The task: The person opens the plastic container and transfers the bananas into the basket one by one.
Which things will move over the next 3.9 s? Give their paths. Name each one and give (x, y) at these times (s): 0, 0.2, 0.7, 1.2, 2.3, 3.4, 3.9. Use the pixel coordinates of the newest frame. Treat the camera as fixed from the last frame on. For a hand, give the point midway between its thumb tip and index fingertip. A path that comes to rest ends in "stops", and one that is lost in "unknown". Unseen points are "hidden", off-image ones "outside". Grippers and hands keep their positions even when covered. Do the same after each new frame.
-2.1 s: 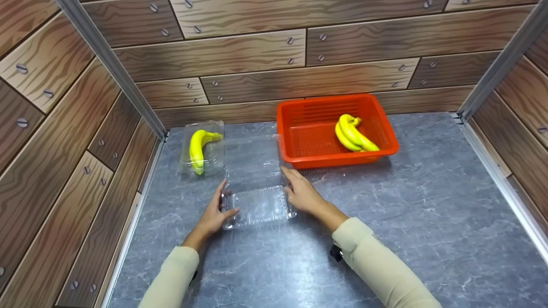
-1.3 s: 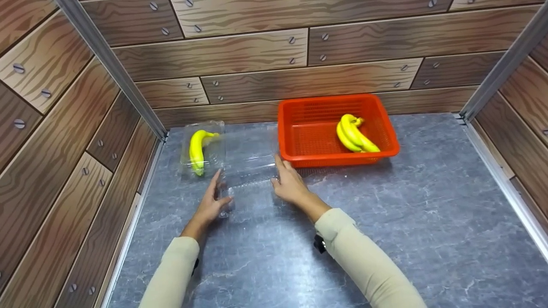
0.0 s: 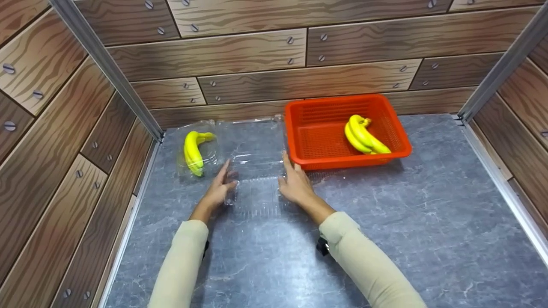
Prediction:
clear plastic clamshell container: (255, 167) (255, 167) (261, 165) (265, 167) (263, 157) stops
left hand: (242, 175) (241, 174) (243, 170) (245, 184) (243, 176) (192, 176) (189, 173)
right hand: (291, 167) (287, 166) (292, 171) (299, 182) (296, 175) (331, 189) (338, 190)

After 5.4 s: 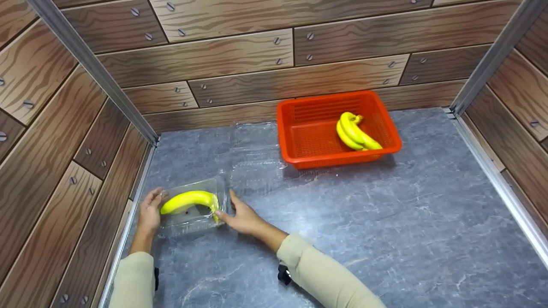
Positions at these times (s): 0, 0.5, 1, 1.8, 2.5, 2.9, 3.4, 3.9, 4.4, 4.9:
clear plastic clamshell container: (257, 159) (257, 159) (257, 159) (257, 160) (245, 160) stops
clear plastic clamshell container: (192, 207) (201, 213) (208, 219) (211, 215) (212, 216) (218, 215) (242, 214) (279, 212) (311, 210) (321, 210)
yellow banana bunch: (193, 198) (203, 202) (210, 207) (212, 203) (213, 205) (219, 205) (243, 204) (281, 201) (312, 199) (322, 199)
left hand: (171, 194) (180, 198) (189, 203) (188, 205) (189, 204) (195, 202) (220, 199) (254, 196) (284, 191) (292, 192)
right hand: (235, 202) (239, 210) (245, 208) (257, 203) (255, 200) (260, 198) (276, 200) (313, 198) (346, 201) (356, 200)

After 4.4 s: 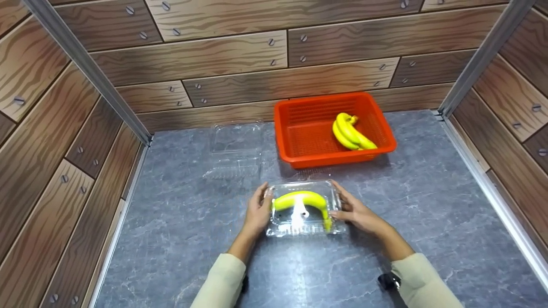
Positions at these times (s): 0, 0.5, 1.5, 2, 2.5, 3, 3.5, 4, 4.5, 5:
left hand: (278, 190) (285, 191) (290, 215) stops
right hand: (338, 199) (348, 199) (348, 198) (345, 195) (328, 211) (311, 212) stops

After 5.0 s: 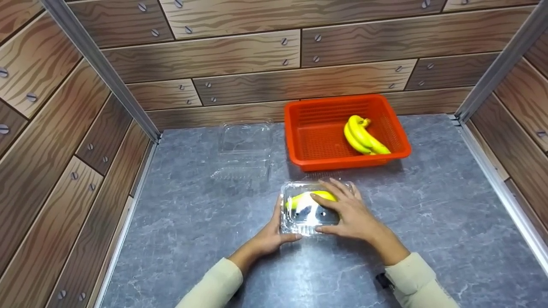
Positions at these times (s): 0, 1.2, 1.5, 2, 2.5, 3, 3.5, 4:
right hand: (319, 215) (321, 209) (322, 212) (328, 214) (339, 211) (339, 209) unknown

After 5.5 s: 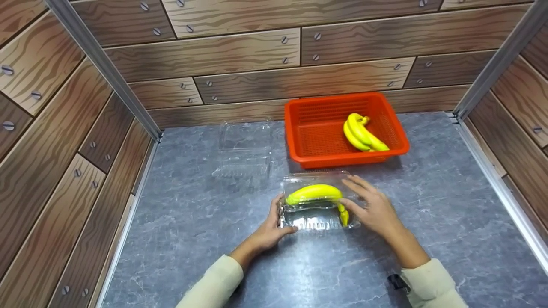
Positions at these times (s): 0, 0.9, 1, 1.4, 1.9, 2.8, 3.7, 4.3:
clear plastic clamshell container: (319, 203) (310, 203) (309, 203) (306, 199) stops
yellow banana bunch: (319, 192) (319, 192) (319, 192) (319, 192) (319, 192) (307, 207) stops
left hand: (298, 213) (289, 225) (288, 227) (286, 230) (286, 229) stops
right hand: (348, 193) (347, 163) (345, 162) (347, 164) (338, 176) (316, 209) stops

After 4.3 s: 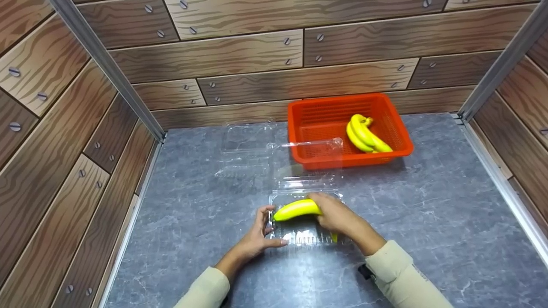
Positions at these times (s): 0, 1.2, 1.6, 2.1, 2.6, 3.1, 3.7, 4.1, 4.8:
yellow banana bunch: (308, 206) (308, 207) (309, 207) (309, 207) (309, 207) (310, 205) (311, 203) (320, 191) (359, 150)
right hand: (319, 212) (319, 212) (320, 212) (319, 212) (320, 213) (320, 210) (322, 207) (331, 194) (372, 159)

